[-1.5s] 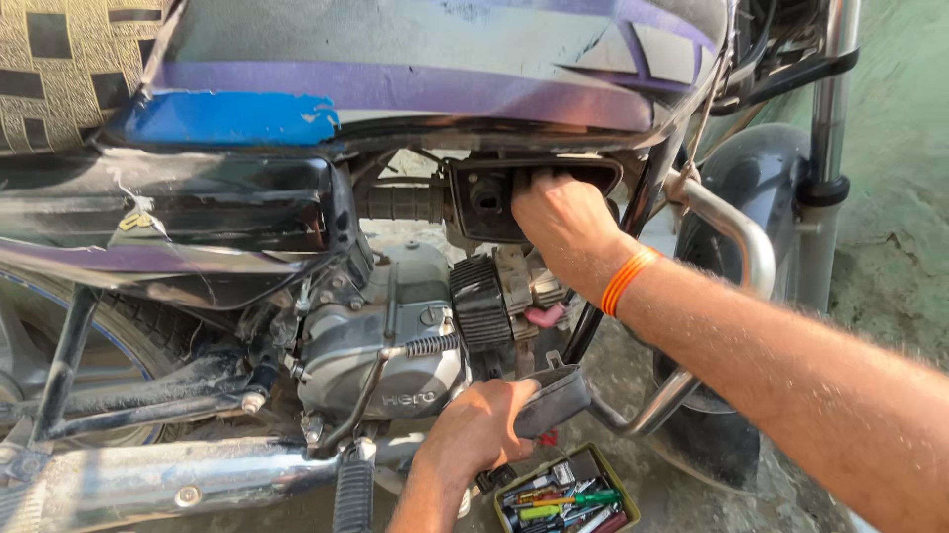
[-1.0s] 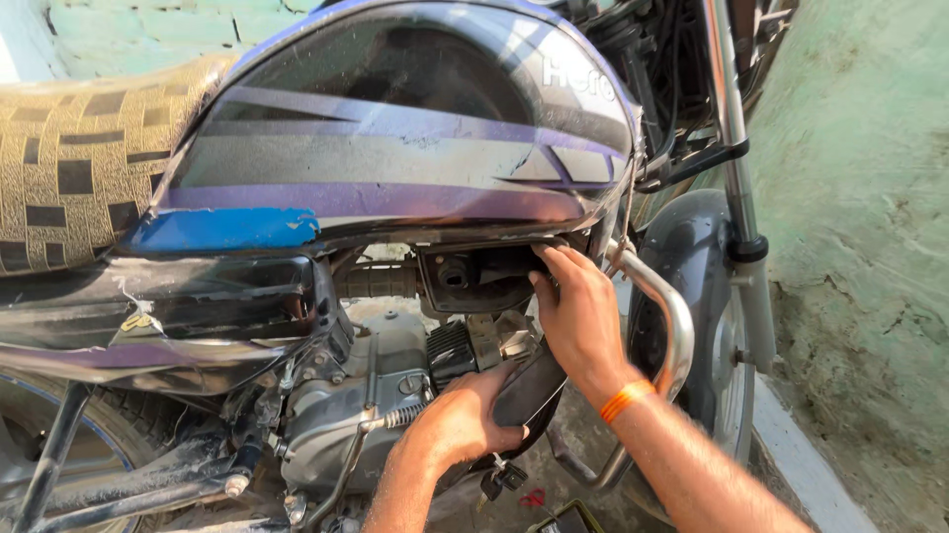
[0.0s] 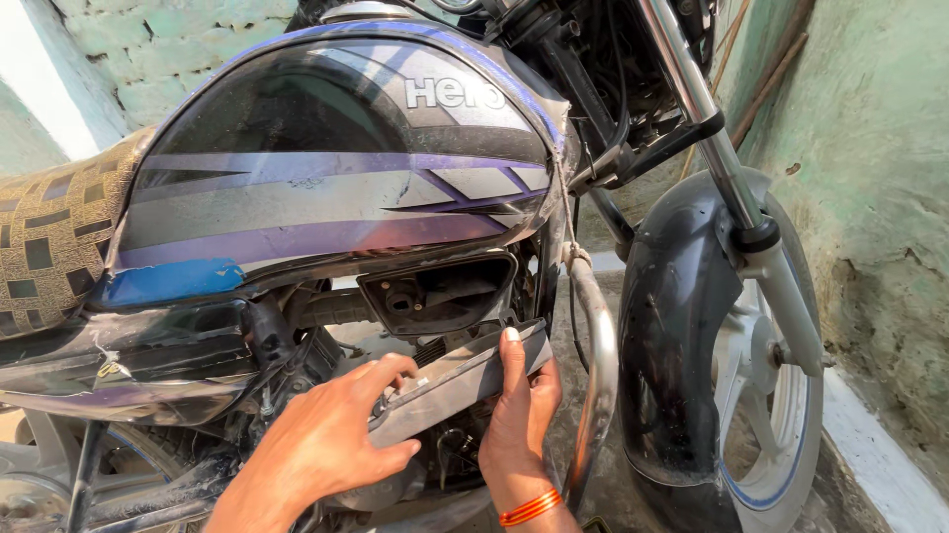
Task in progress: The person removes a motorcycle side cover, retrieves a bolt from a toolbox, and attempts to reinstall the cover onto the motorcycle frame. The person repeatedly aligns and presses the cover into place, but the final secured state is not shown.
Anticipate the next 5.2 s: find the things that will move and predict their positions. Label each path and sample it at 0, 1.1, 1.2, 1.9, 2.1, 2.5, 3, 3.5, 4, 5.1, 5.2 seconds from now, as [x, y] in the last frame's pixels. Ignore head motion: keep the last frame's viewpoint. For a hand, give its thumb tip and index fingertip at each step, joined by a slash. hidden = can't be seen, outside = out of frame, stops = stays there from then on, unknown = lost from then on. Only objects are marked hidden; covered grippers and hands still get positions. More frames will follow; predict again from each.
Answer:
grey plastic side cover with keys: [457, 385] [440, 336] [433, 336] [420, 333] [416, 316] [413, 308] [412, 312] [407, 312] [396, 322] [414, 320] [417, 321]
left hand: [411, 450]/[408, 364] [350, 404]/[343, 361] [350, 402]/[338, 363] [339, 392]/[319, 346] [335, 367]/[313, 322] [317, 335]/[294, 306] [325, 336]/[307, 316] [319, 332]/[301, 306] [310, 333]/[290, 305] [334, 350]/[308, 328] [339, 358]/[313, 335]
right hand: [515, 338]/[512, 337] [516, 302]/[519, 285] [510, 302]/[514, 286] [495, 295]/[489, 287] [502, 285]/[491, 282] [493, 284]/[489, 277] [503, 274]/[493, 274] [505, 290]/[484, 290] [497, 306]/[484, 309] [505, 289]/[495, 283] [509, 286]/[494, 281]

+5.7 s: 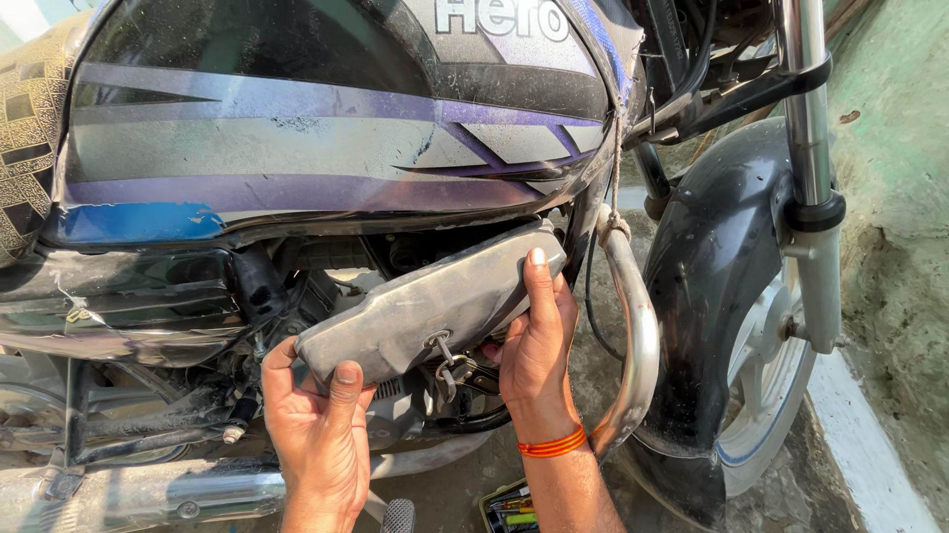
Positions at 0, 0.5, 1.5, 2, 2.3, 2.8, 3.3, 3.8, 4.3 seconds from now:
grey plastic side cover with keys: [430, 306] [426, 287] [422, 284] [420, 281] [424, 280] [422, 280] [422, 277] stops
left hand: [348, 366]/[308, 333] [327, 309]/[294, 276] [304, 297]/[296, 268] [313, 315]/[276, 282] [390, 314]/[387, 312] [390, 304]/[390, 303] [393, 309]/[398, 307] [394, 295]/[396, 315] [388, 303]/[397, 322]
right hand: [541, 259]/[521, 246] [515, 265]/[511, 250] [518, 267]/[512, 253] [506, 253]/[500, 254] [499, 254]/[497, 254] [494, 261]/[492, 272] [494, 256]/[497, 249] [508, 265]/[505, 253] [549, 269]/[530, 256]

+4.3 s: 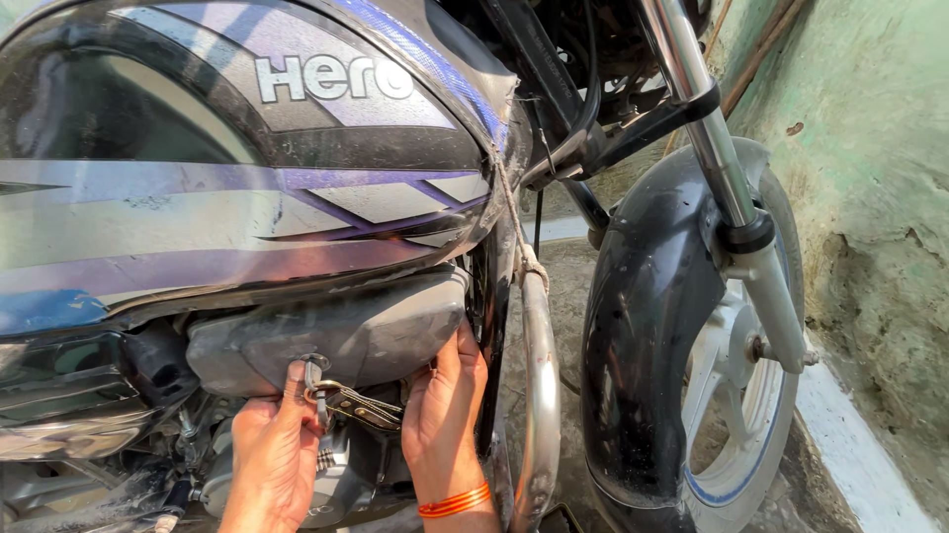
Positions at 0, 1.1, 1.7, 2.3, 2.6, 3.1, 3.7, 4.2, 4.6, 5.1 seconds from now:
left hand: [297, 373]/[312, 390] [311, 389]/[321, 390] [298, 377]/[312, 377] [296, 384]/[318, 375] [289, 384]/[309, 370] [305, 378]/[325, 377] [296, 383]/[310, 376] [300, 374]/[310, 367] [292, 386]/[286, 361] [287, 385]/[307, 367]
right hand: [452, 322]/[437, 310] [413, 333]/[406, 331] [400, 333]/[400, 335] [403, 335]/[405, 339] [393, 333]/[393, 340] [385, 330]/[405, 324] [379, 342]/[399, 321] [379, 329]/[421, 291] [382, 327]/[430, 285] [377, 346]/[419, 301]

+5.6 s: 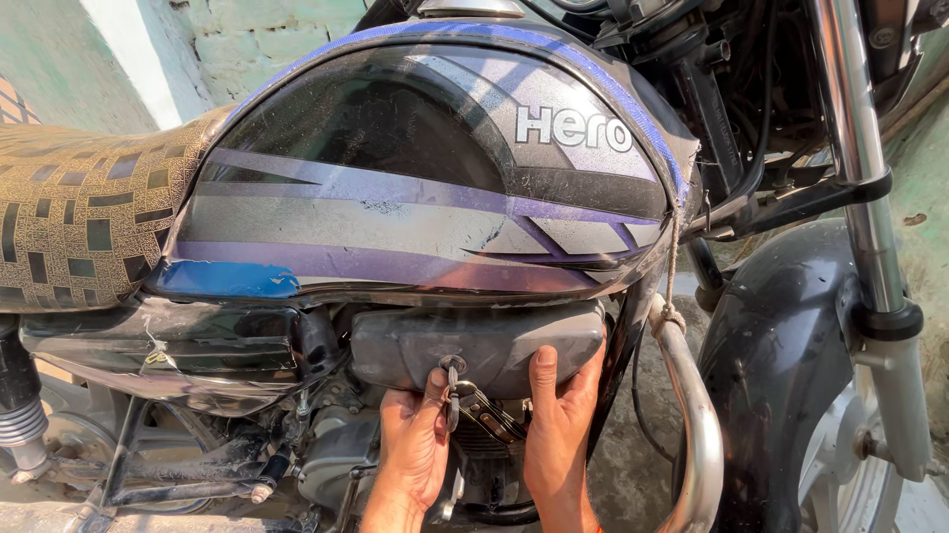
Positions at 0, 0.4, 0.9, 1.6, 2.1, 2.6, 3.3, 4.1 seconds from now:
grey plastic side cover with keys: [474, 346] [476, 346] [471, 348] [482, 348] [481, 347] [496, 346] [496, 350] [476, 395]
left hand: [436, 374]/[440, 364] [442, 374]/[450, 367] [435, 372]/[437, 369] [392, 355]/[392, 348] [417, 340]/[363, 321] [420, 335]/[380, 326] [422, 354]/[379, 347] [402, 415]/[349, 403]
right hand: [545, 346]/[578, 310] [549, 351]/[570, 316] [549, 354]/[564, 321] [554, 352]/[577, 317] [548, 359]/[571, 318] [595, 370]/[585, 329] [602, 373]/[580, 341] [580, 363]/[589, 341]

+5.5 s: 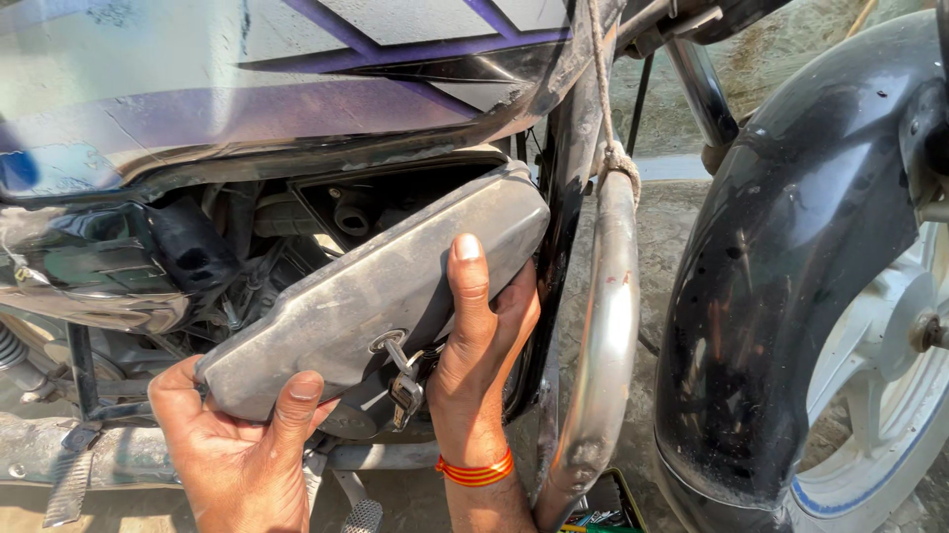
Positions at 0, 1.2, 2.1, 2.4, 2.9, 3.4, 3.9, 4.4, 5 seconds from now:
grey plastic side cover with keys: [374, 299] [368, 244] [360, 245] [352, 251] [354, 250] [356, 260] [362, 255] [304, 273] [330, 271]
left hand: [309, 368]/[221, 356] [252, 274]/[171, 233] [337, 316]/[294, 160] [343, 316]/[324, 214] [308, 320]/[332, 213] [296, 317]/[333, 209] [297, 326]/[328, 209] [260, 347]/[125, 253] [232, 357]/[196, 304]
right hand: [469, 250]/[476, 224] [387, 249]/[461, 215] [360, 254]/[463, 208] [350, 269]/[430, 221] [357, 270]/[425, 237] [375, 270]/[432, 236] [410, 263]/[483, 223] [449, 265]/[453, 227] [444, 203]/[450, 192]

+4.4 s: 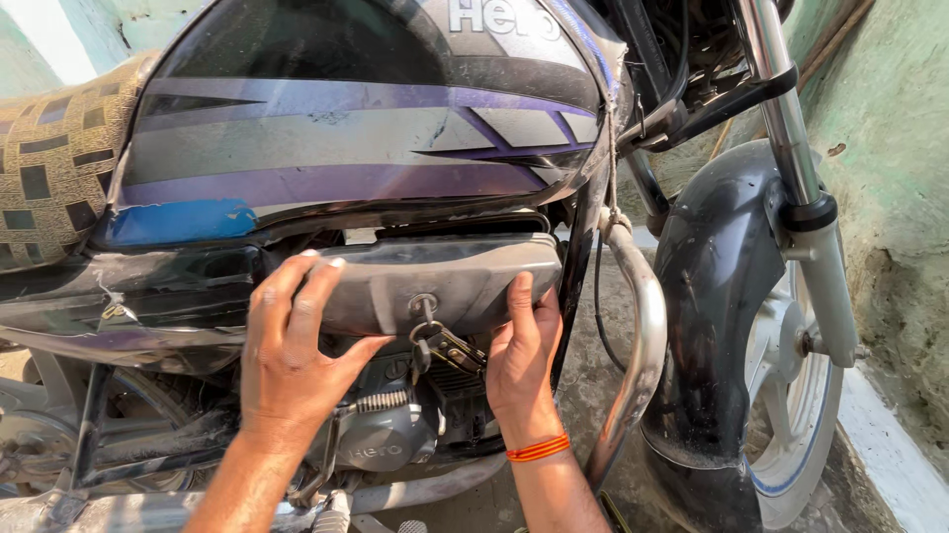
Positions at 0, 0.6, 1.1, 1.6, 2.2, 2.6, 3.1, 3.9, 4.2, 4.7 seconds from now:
grey plastic side cover with keys: [430, 287] [418, 291] [466, 339] [472, 385] [411, 391] [489, 498] [525, 512] [565, 527] [587, 526] outside
left hand: [386, 345]/[340, 268] [376, 348]/[331, 317] [464, 393]/[424, 360] [491, 421]/[438, 377] [359, 455]/[397, 375] [333, 483]/[362, 438] [604, 479]/[604, 426] [592, 511]/[576, 475] [596, 485]/[578, 458] [585, 475]/[569, 470]
right hand: [526, 279]/[515, 260] [521, 242]/[501, 240] [540, 280]/[517, 278] [543, 313]/[516, 314] [503, 346]/[529, 310] [565, 498]/[578, 473] [640, 513]/[649, 503] outside [628, 519]/[627, 485] [631, 487]/[624, 475]

